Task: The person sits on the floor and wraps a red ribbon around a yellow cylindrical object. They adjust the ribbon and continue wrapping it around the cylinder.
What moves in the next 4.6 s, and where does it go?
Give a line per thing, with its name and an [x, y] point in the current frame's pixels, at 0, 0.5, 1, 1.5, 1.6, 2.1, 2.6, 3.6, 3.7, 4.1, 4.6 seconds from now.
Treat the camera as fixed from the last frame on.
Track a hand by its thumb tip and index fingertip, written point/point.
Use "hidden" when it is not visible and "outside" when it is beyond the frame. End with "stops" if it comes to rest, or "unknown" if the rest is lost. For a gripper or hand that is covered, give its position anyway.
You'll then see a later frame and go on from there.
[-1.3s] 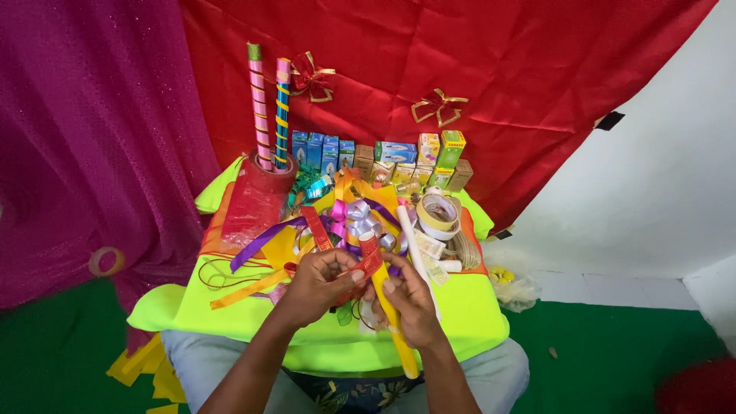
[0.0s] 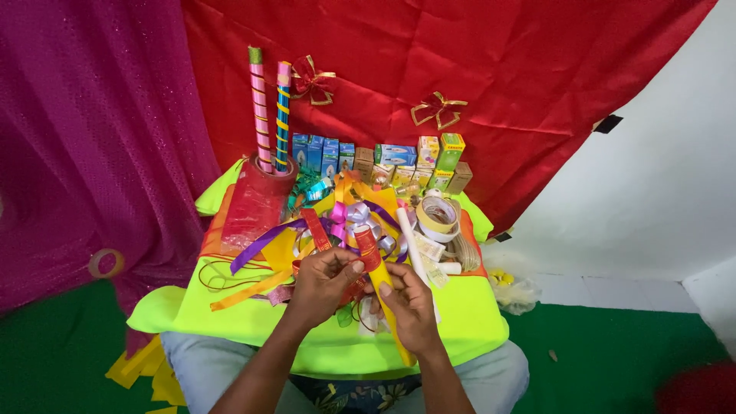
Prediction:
yellow cylindrical stick: [385, 297] [384, 302] [391, 286] [389, 291] [391, 292] [388, 289] [394, 288] [396, 301] [394, 302] [390, 302] [389, 316]
red ribbon with gold print: [365, 260] [370, 260] [380, 253] [383, 256] [383, 257] [380, 257] [389, 254] [390, 265] [387, 268] [380, 272] [376, 283]
left hand: [362, 265]/[363, 267] [370, 270]/[374, 276] [374, 265]/[378, 257] [376, 267]/[381, 272] [377, 269]/[380, 272] [381, 272]/[381, 265] [378, 268]/[380, 271] [380, 266]/[379, 262] [367, 244]/[373, 231] [382, 242]/[380, 223] [374, 250]/[392, 236]
right hand: [380, 286]/[375, 266] [386, 286]/[376, 264] [387, 278]/[380, 264] [391, 281]/[386, 256] [393, 281]/[388, 252] [397, 274]/[394, 242] [394, 277]/[394, 248] [394, 278]/[382, 265] [391, 281]/[380, 270] [382, 280]/[372, 261] [388, 295]/[369, 270]

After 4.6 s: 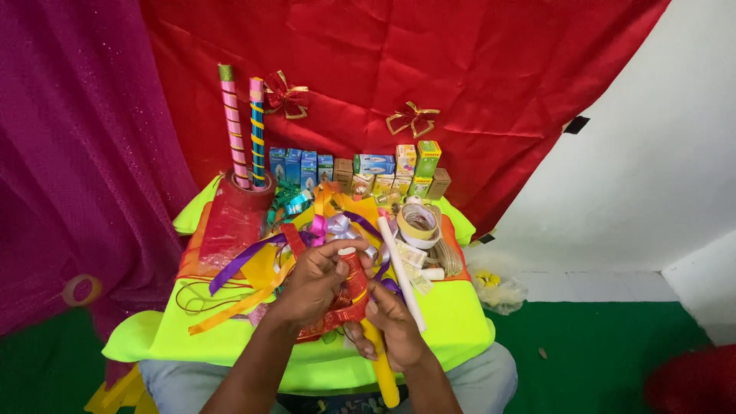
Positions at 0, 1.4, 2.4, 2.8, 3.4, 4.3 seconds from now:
yellow cylindrical stick: [369, 328] [365, 297] [352, 282] stops
red ribbon with gold print: [355, 294] [347, 284] [333, 269] [333, 272] [334, 269] [335, 266]
left hand: [351, 261]/[369, 246] [348, 264]/[354, 236] [333, 262]/[328, 233] [331, 268]/[317, 231] [339, 275]/[327, 238] [329, 263]/[343, 246]
right hand: [368, 306]/[349, 282] [357, 287]/[362, 256] [352, 293]/[346, 275] [348, 296]/[341, 276] [353, 297]/[340, 287] [354, 301]/[353, 317]

